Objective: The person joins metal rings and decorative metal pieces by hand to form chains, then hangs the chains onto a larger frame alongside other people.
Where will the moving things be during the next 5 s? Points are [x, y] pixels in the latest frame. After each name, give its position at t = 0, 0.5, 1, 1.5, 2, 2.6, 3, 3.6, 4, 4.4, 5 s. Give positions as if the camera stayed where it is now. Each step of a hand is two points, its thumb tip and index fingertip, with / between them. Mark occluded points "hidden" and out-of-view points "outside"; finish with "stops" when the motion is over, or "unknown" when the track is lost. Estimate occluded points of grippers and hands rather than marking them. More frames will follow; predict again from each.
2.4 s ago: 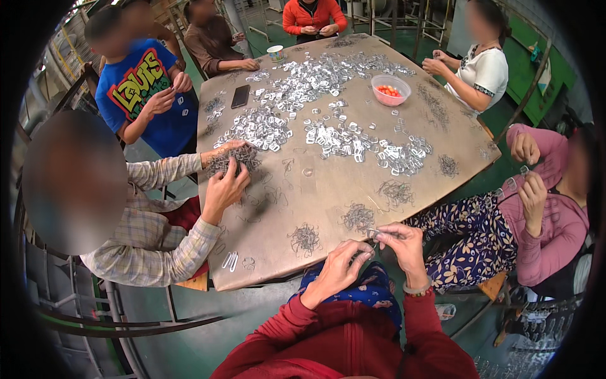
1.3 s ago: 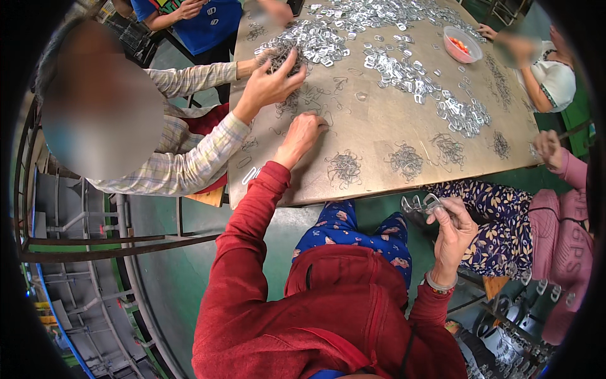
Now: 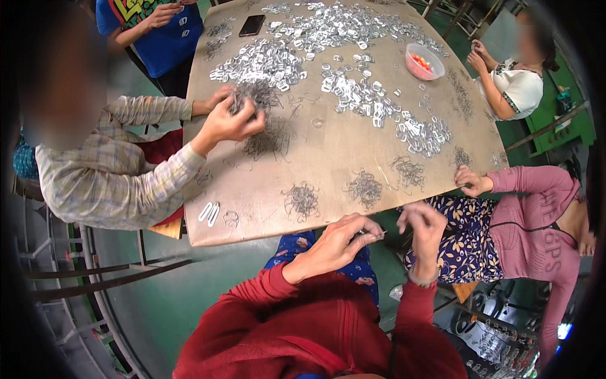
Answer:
chain of metal buckles and wire hooks: [383, 235] [376, 246] [381, 224] [374, 237] [382, 236] [389, 239] [382, 242] [373, 247] [376, 226] [371, 229] [354, 239]
silver metal buckle: hidden [372, 109] [388, 219] [396, 230] [400, 230] hidden hidden hidden hidden hidden hidden
silver metal buckle: hidden hidden hidden hidden hidden hidden hidden [386, 125] [382, 220] [377, 225] [367, 233]
left hand: [372, 239]/[374, 233] [369, 245]/[370, 241] [376, 234]/[374, 227] [320, 199]/[321, 180] [268, 168]/[268, 163] [382, 246]/[384, 239] [375, 244]/[377, 239] [364, 249]/[366, 245] [368, 236]/[368, 229] [357, 235]/[357, 219] [284, 165]/[279, 162]
right hand: [403, 209]/[401, 204] [366, 110]/[369, 107] [393, 225]/[396, 214] [403, 240]/[409, 230] [404, 238]/[411, 227] [386, 242]/[392, 234] [409, 217]/[406, 211] [379, 126]/[385, 124] [385, 223]/[387, 211] [382, 233]/[387, 225] [373, 239]/[376, 231]

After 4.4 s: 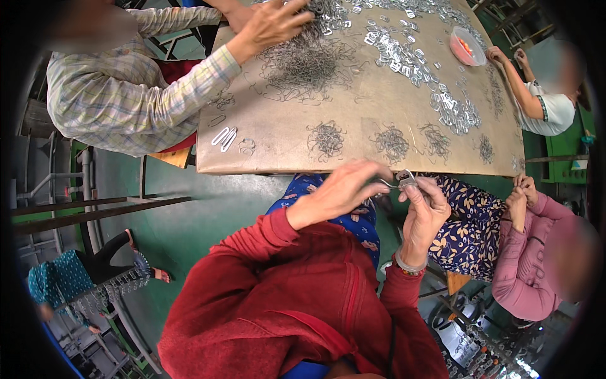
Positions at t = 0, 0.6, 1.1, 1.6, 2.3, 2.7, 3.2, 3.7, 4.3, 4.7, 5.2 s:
chain of metal buckles and wire hooks: [398, 181] [377, 188] [401, 180] [398, 187] [381, 187] [389, 196] [415, 188] [395, 196] [394, 199] [411, 209] [407, 205]
silver metal buckle: [405, 178] [392, 185] hidden hidden hidden hidden hidden hidden hidden hidden hidden
silver metal buckle: hidden hidden hidden hidden [418, 84] [410, 127] [424, 185] [403, 195] [402, 194] hidden hidden
left hand: [381, 185]/[385, 167] [314, 102]/[309, 98] [398, 187]/[397, 178] [396, 187]/[398, 180] [374, 188]/[375, 184] [390, 195]/[392, 189] [403, 195]/[404, 190] [339, 121]/[341, 117] [372, 135]/[381, 129] [406, 210]/[408, 202] [405, 206]/[407, 199]
right hand: [408, 188]/[416, 180] [396, 194]/[402, 185] [400, 186]/[406, 181] [400, 193]/[405, 187] [414, 89]/[417, 82] [415, 136]/[427, 117] [426, 198]/[431, 193] [409, 204]/[416, 196] [407, 200]/[411, 195] [408, 204]/[412, 200] [406, 210]/[412, 207]

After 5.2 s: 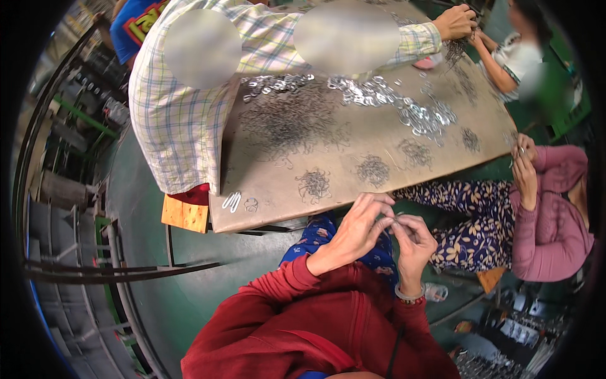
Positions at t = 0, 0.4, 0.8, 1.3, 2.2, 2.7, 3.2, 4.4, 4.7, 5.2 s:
chain of metal buckles and wire hooks: [392, 220] [386, 220] [387, 225] [394, 237] [392, 239] [389, 219] [386, 214] [368, 222] [386, 215] [383, 221]
silver metal buckle: hidden hidden hidden [414, 110] [399, 197] [392, 215] [388, 210] [379, 212] hidden hidden
left hand: [389, 221]/[388, 214] [380, 226]/[379, 222] [379, 231]/[377, 227] [387, 239]/[388, 234] [386, 242]/[387, 237] [384, 228]/[385, 223] [378, 224]/[377, 219] [332, 152]/[332, 146] [378, 214]/[378, 207] [380, 220]/[380, 215]
right hand: [394, 225]/[399, 220] [416, 148]/[416, 141] [415, 122]/[412, 116] [408, 115]/[406, 104] [399, 199]/[400, 189] [397, 221]/[391, 205] [392, 223]/[393, 209] [386, 219]/[387, 208] [387, 218]/[392, 211] [384, 224]/[388, 218]

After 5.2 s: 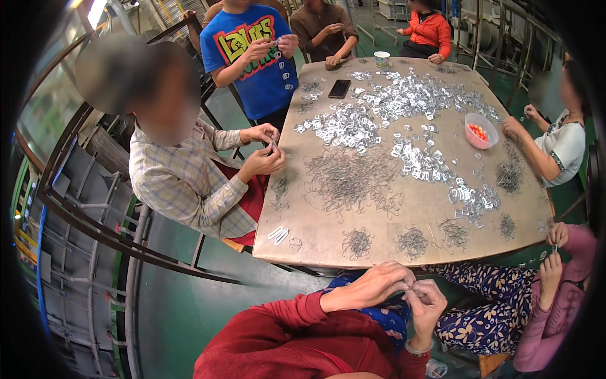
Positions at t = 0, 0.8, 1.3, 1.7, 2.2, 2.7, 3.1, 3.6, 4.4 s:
chain of metal buckles and wire hooks: [409, 289] [397, 286] [392, 293] [397, 294] [402, 284] [409, 279] [405, 275] [388, 279] [408, 285]
silver metal buckle: hidden hidden [447, 191] [465, 257] [433, 282] [413, 276] [409, 271] [396, 279] hidden
left hand: [407, 288]/[408, 283] [396, 285]/[396, 281] [395, 288]/[396, 284] [395, 289]/[397, 285] [396, 284]/[397, 282] [400, 284]/[402, 279] [395, 283]/[398, 278] [384, 212]/[388, 208] [405, 285]/[408, 279]
right hand: [409, 292]/[414, 288] [446, 196]/[445, 187] [446, 205]/[446, 193] [470, 251]/[472, 240] [438, 273]/[444, 258] [416, 279]/[418, 270] [412, 277]/[416, 270] [402, 284]/[404, 281] [412, 285]/[415, 280]

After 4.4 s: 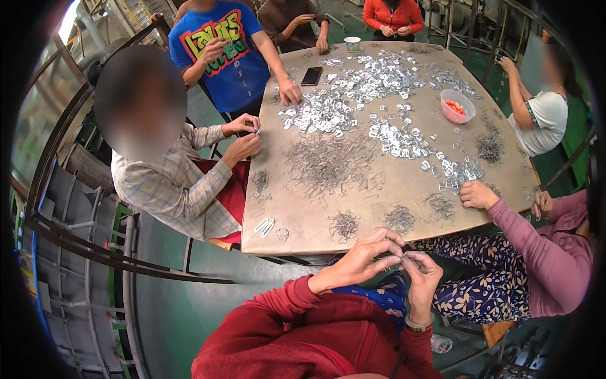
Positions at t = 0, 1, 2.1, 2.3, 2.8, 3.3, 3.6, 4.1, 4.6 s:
chain of metal buckles and wire hooks: [400, 260] [389, 260] [402, 261] [403, 257] [388, 254] [384, 259] [390, 267] [384, 265] [383, 264]
silver metal buckle: hidden hidden [416, 208] [407, 250] [394, 253] [393, 260] [396, 264] [385, 263] [391, 261]
left hand: [396, 260]/[398, 253] [385, 257]/[388, 255] [396, 262]/[399, 259] [399, 262]/[400, 257] [362, 197]/[359, 193] [411, 201]/[415, 197] [417, 194]/[413, 189] [365, 184]/[363, 180] [361, 191]/[361, 189]
right hand: [404, 260]/[406, 255] [417, 248]/[415, 242] [422, 211]/[422, 204] [412, 257]/[415, 248] [399, 260]/[400, 253] [398, 265]/[401, 259] [402, 269]/[403, 264] [392, 268]/[393, 261] [395, 266]/[399, 256]

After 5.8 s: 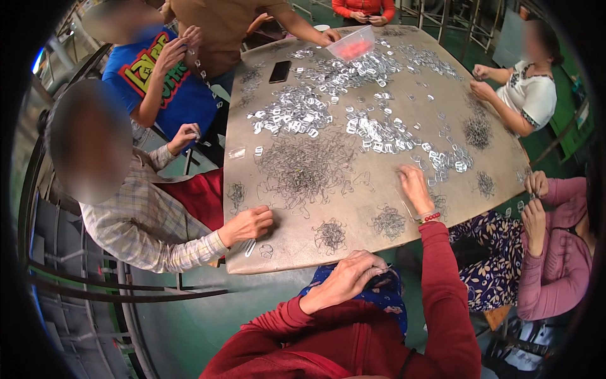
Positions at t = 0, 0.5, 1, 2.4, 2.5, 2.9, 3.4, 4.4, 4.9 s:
chain of metal buckles and wire hooks: [383, 271] [394, 264] [378, 277] [382, 286] [407, 279] [411, 272] [405, 274] [401, 273] [397, 264]
silver metal buckle: [399, 171] [399, 260] [387, 270] [403, 271] hidden hidden hidden hidden hidden
silver metal buckle: hidden hidden hidden hidden hidden hidden hidden [408, 215] [405, 256]
left hand: [378, 271]/[381, 267] [386, 269]/[388, 264] [358, 229]/[362, 217] [398, 266]/[399, 259] [402, 284]/[404, 278] [403, 275]/[406, 269] [399, 278]/[401, 272] [394, 277]/[395, 273] [391, 271]/[392, 265]
right hand: [401, 173]/[397, 163] [405, 265]/[406, 258] [396, 275]/[397, 268] [407, 276]/[412, 267] [409, 276]/[414, 268] [415, 267]/[415, 267] [405, 173]/[403, 161] [411, 218]/[411, 204] [409, 263]/[412, 254]

